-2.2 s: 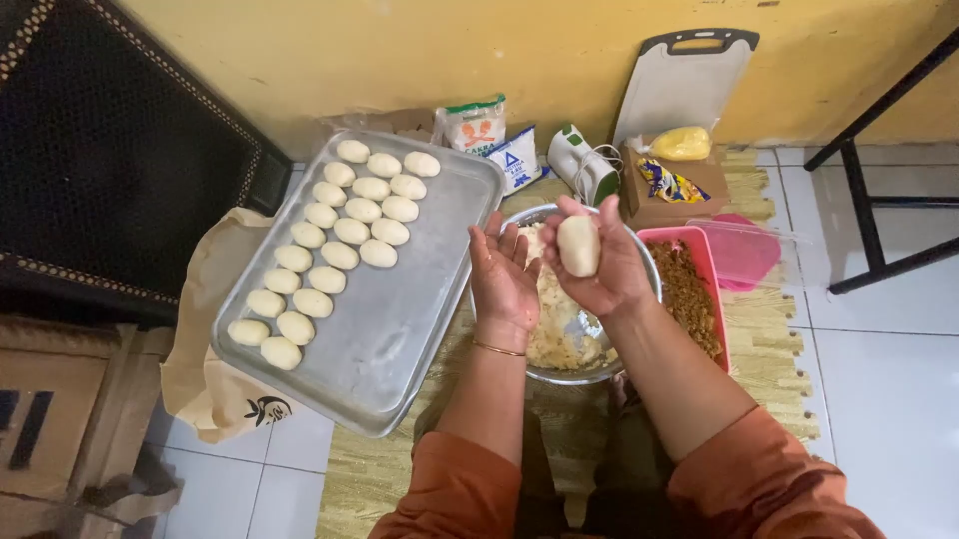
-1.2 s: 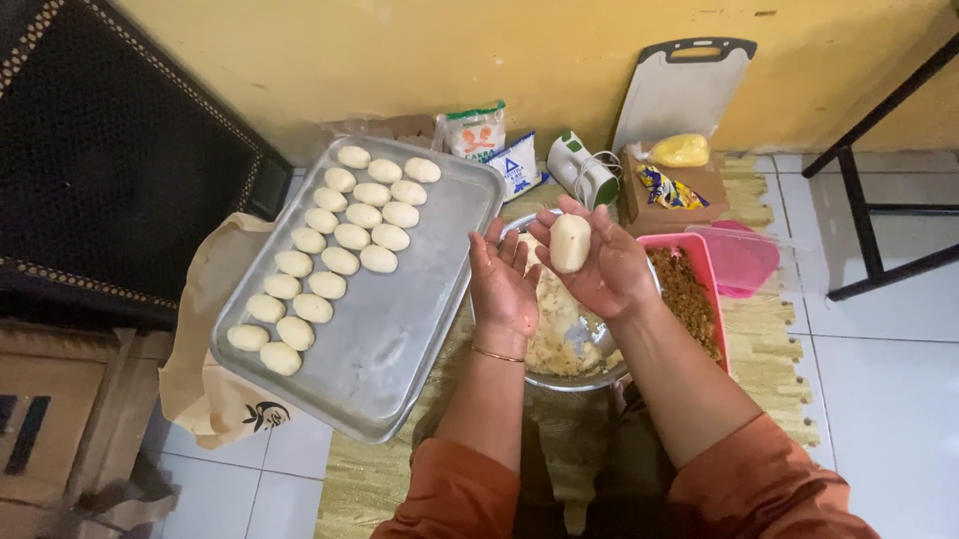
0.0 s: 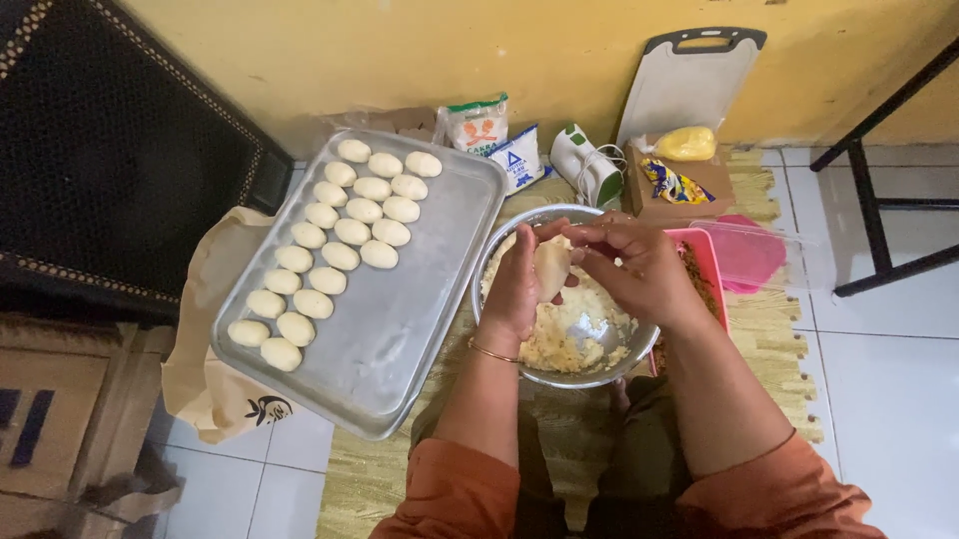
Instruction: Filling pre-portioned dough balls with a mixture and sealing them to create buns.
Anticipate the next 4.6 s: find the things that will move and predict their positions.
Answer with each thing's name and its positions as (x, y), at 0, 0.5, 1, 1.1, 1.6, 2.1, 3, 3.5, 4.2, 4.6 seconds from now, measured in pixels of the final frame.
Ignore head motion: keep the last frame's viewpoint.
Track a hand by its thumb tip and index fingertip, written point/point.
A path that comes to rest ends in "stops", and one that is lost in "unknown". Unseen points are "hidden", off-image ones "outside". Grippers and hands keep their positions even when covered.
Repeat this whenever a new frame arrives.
oval dough ball: (551, 268) (554, 268) (549, 265) (548, 265) (535, 265) (543, 259) (543, 260) (542, 261) (567, 248) (575, 258)
left hand: (514, 222)/(563, 220) (524, 230)/(568, 238) (505, 221)/(565, 233) (502, 221)/(565, 233) (517, 228)/(543, 232) (498, 221)/(548, 206) (491, 234)/(520, 214) (491, 226)/(540, 206) (479, 224)/(510, 216) (480, 225)/(508, 218)
right hand: (576, 261)/(568, 243) (571, 261)/(560, 249) (570, 257)/(565, 247) (570, 251)/(568, 236) (599, 236)/(592, 215) (551, 253)/(549, 235) (530, 260)/(536, 253) (539, 262)/(526, 235) (590, 216)/(562, 201) (593, 211)/(566, 219)

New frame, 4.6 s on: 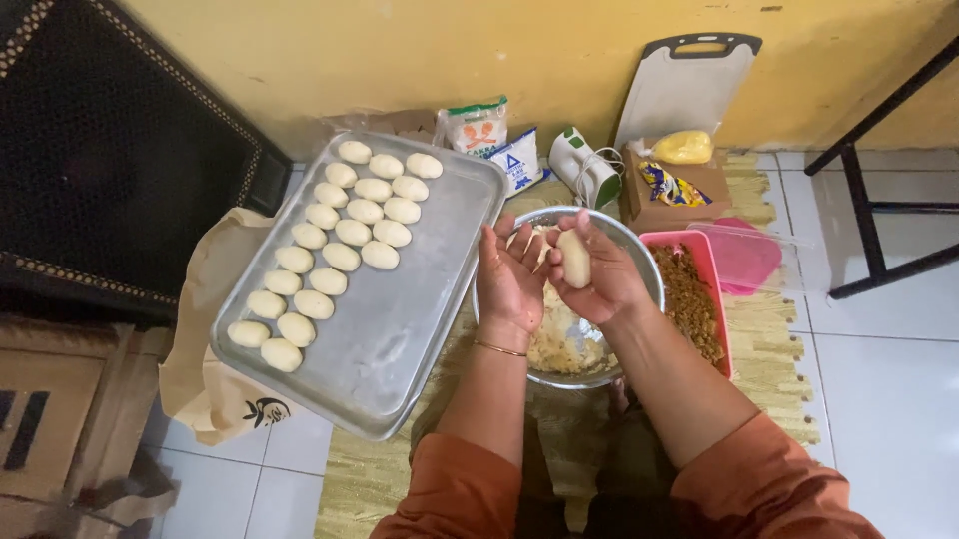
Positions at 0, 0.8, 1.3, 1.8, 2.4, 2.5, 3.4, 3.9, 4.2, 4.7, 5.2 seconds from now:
oval dough ball: (574, 259) (580, 251) (586, 260) (587, 257) (593, 251) (591, 256) (580, 251) (588, 259) (590, 260) (589, 254) (583, 249)
right hand: (591, 213)/(565, 221) (622, 198)/(574, 206) (601, 208)/(581, 222) (610, 206)/(584, 216) (616, 202)/(588, 211) (612, 204)/(588, 217) (606, 206)/(575, 208) (600, 209)/(577, 220) (595, 218)/(578, 217) (622, 199)/(576, 213) (601, 209)/(574, 201)

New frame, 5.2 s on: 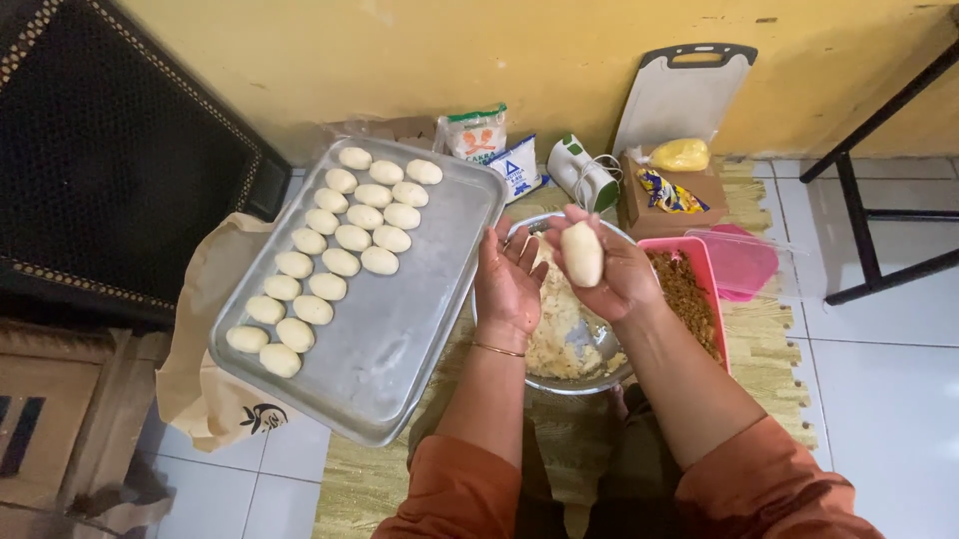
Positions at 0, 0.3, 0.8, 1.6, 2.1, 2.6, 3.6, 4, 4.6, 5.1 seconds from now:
right hand: (600, 215)/(573, 206) (591, 227)/(573, 227) (603, 218)/(575, 218) (597, 216)/(575, 224) (615, 203)/(570, 220) (591, 225)/(570, 224) (594, 217)/(571, 209) (597, 217)/(578, 231) (594, 225)/(578, 228) (605, 209)/(566, 223)

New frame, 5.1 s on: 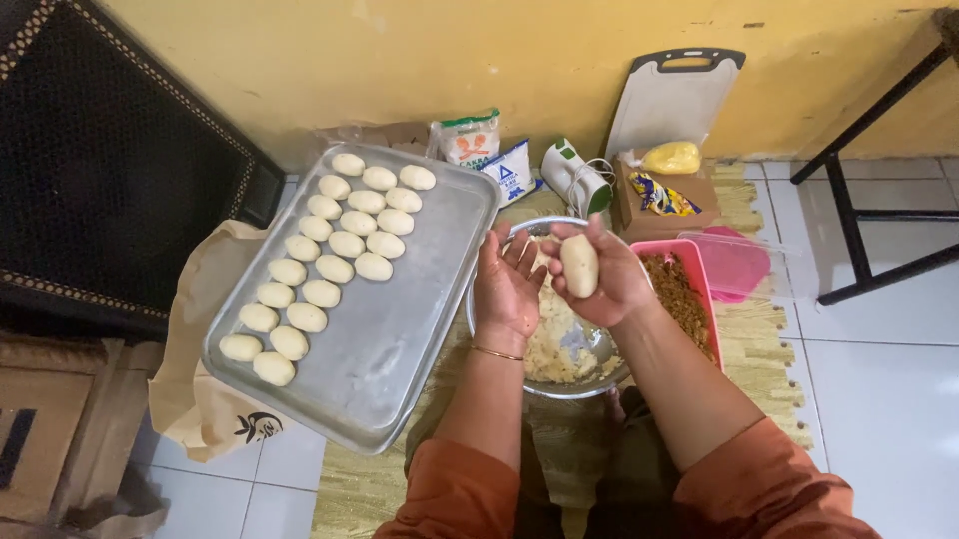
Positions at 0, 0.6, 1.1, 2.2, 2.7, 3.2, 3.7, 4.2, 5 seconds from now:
oval dough ball: (578, 265) (576, 258) (586, 267) (530, 271) (575, 264) (568, 270) (540, 262) (542, 260) (537, 268)
left hand: (485, 233)/(503, 224) (487, 232)/(506, 224) (485, 232)/(505, 221) (464, 244)/(493, 223) (455, 251)/(489, 222) (476, 239)/(514, 228) (495, 224)/(538, 210) (474, 230)/(546, 202) (493, 227)/(549, 206)
right hand: (598, 212)/(559, 226) (620, 205)/(562, 217) (603, 213)/(575, 232) (545, 248)/(520, 243) (608, 209)/(575, 234) (586, 215)/(562, 239) (562, 246)/(554, 220) (538, 265)/(554, 216) (545, 271)/(534, 239)

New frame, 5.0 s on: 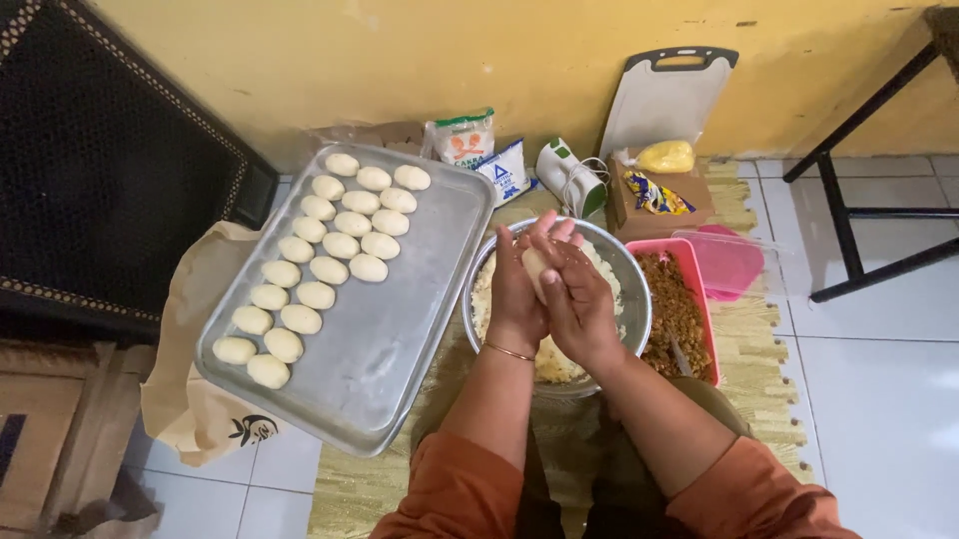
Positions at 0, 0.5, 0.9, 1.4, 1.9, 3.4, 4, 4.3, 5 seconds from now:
right hand: (545, 273)/(534, 241) (546, 289)/(528, 257) (542, 275)/(526, 271) (541, 273)/(530, 251) (557, 264)/(543, 226) (545, 275)/(532, 233) (545, 263)/(533, 232) (561, 257)/(558, 208) (535, 265)/(531, 240)

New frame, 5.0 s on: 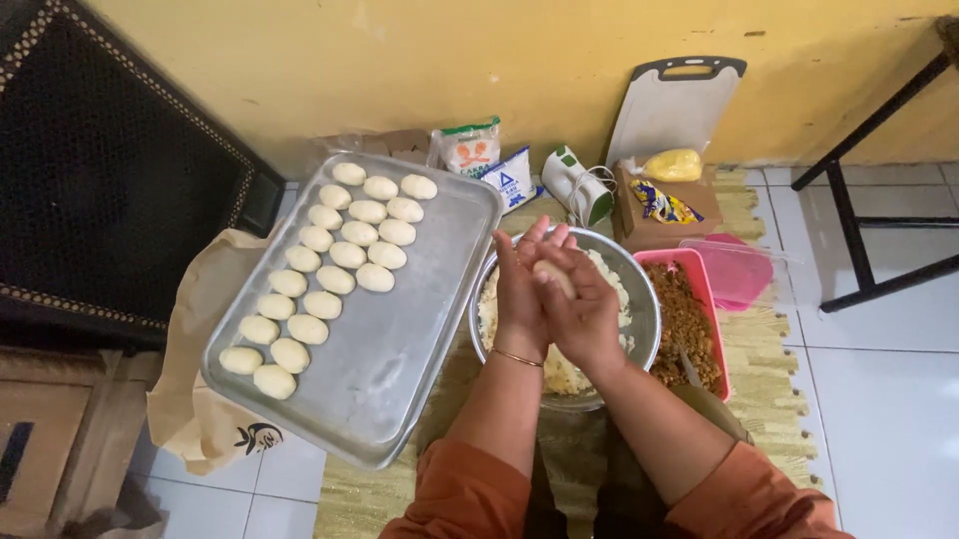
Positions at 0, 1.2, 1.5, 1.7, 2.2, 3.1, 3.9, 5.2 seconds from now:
oval dough ball: (553, 277) (558, 285) (559, 287) (555, 284) (544, 278) (553, 281) (572, 275) (540, 261)
left hand: (490, 235)/(545, 214) (491, 238)/(563, 215) (489, 242)/(558, 215) (493, 232)/(547, 206) (489, 233)/(560, 206) (521, 237)/(545, 225) (494, 243)/(539, 222) (493, 234)/(534, 220)
right hand: (542, 278)/(537, 254) (560, 279)/(529, 264) (606, 277)/(577, 219) (546, 277)/(543, 260) (547, 290)/(534, 253) (585, 299)/(562, 233) (547, 262)/(549, 247) (552, 286)/(549, 274)

